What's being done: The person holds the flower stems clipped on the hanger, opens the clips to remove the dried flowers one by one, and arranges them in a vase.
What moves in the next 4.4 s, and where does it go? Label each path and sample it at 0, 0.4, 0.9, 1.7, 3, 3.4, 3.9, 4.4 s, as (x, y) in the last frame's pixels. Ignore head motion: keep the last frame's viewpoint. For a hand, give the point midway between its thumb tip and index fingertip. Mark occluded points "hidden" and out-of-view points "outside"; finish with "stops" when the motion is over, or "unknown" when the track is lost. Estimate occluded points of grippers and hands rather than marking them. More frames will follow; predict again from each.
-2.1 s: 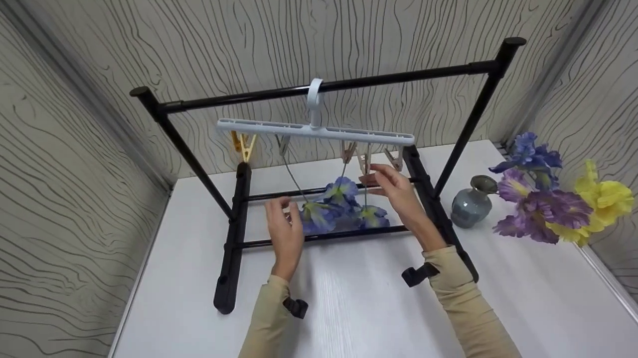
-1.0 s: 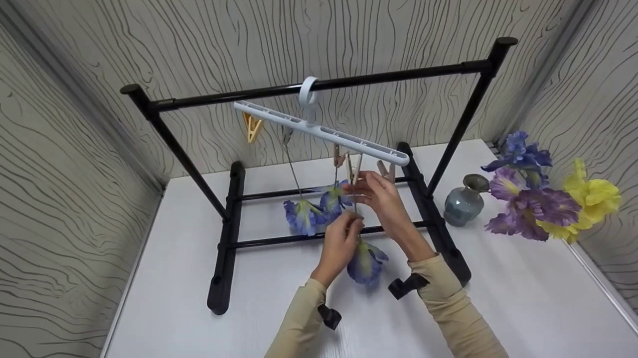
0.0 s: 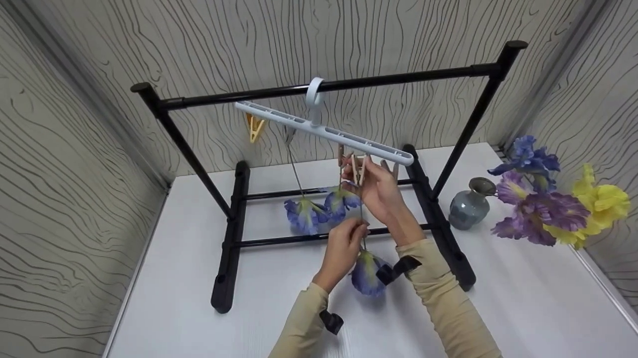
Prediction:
blue iris flower: (368, 272) (363, 275) (343, 268) (291, 237) (294, 219) (296, 219) (334, 181) (386, 144)
left hand: (375, 234) (371, 235) (363, 231) (349, 233) (351, 240) (356, 240) (368, 245) (326, 221)
right hand: (365, 165) (368, 163) (377, 159) (365, 212) (370, 250) (372, 246) (385, 233) (409, 207)

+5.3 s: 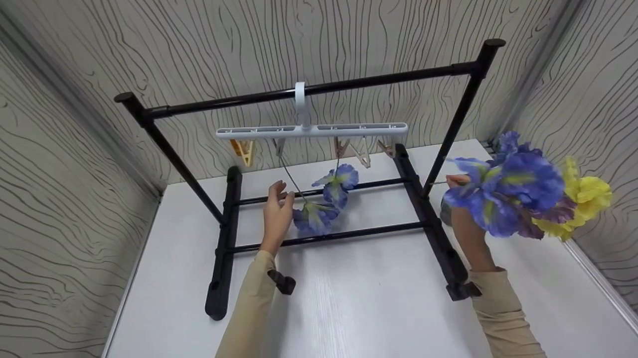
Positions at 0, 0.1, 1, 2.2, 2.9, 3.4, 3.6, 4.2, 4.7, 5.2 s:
blue iris flower: hidden hidden (594, 192) (592, 192) (560, 189) (550, 190) stops
blue iris flower: (315, 216) (315, 216) (329, 221) (328, 221) (328, 222) (332, 227) (329, 233) (315, 244) (307, 249) (296, 249)
left hand: (295, 195) (297, 193) (307, 194) (308, 201) (307, 202) (310, 205) (310, 206) (311, 213) (312, 216) (315, 218)

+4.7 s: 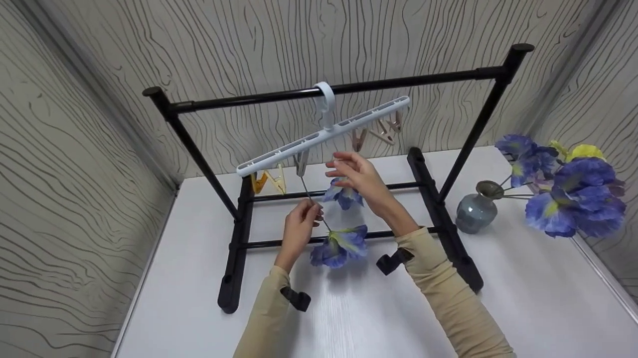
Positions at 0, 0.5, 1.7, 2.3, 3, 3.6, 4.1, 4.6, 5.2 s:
blue iris flower: (339, 246) (340, 247) (327, 273) (310, 271) (270, 266) (258, 231) (271, 219) (288, 209) (280, 227)
left hand: (327, 216) (330, 218) (324, 231) (316, 233) (322, 235) (320, 234) (330, 237) (337, 242) (338, 244)
right hand: (342, 168) (321, 161) (311, 161) (321, 158) (335, 206) (347, 236) (348, 246) (357, 259) (361, 253)

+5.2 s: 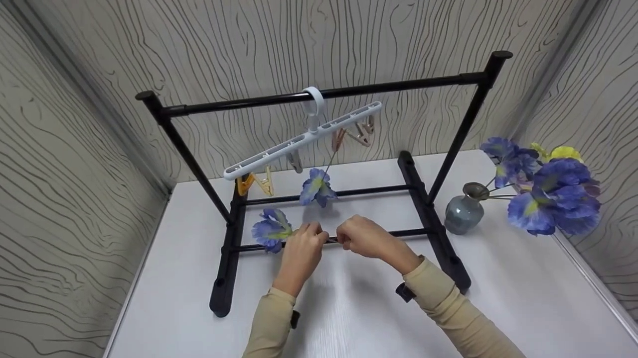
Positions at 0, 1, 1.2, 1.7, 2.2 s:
blue iris flower: (272, 230) (293, 230) (303, 213) (337, 201) (408, 158)
left hand: (330, 246) (344, 241) (335, 230) (296, 203) (292, 202)
right hand: (353, 253) (373, 243) (385, 240) (414, 230) (428, 221)

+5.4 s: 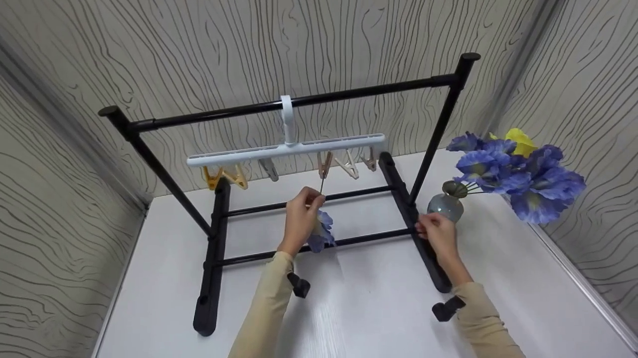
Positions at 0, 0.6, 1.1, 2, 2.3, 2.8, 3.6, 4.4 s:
blue iris flower: (320, 231) (325, 238) (333, 245) (329, 252) (318, 263) (306, 275) (268, 259) (254, 228)
left hand: (331, 205) (330, 221) (335, 226) (334, 233) (326, 238) (318, 245) (316, 248) (302, 242)
right hand: (429, 223) (364, 194) (343, 183) (327, 174) (332, 169) (350, 175) (333, 224) (344, 254)

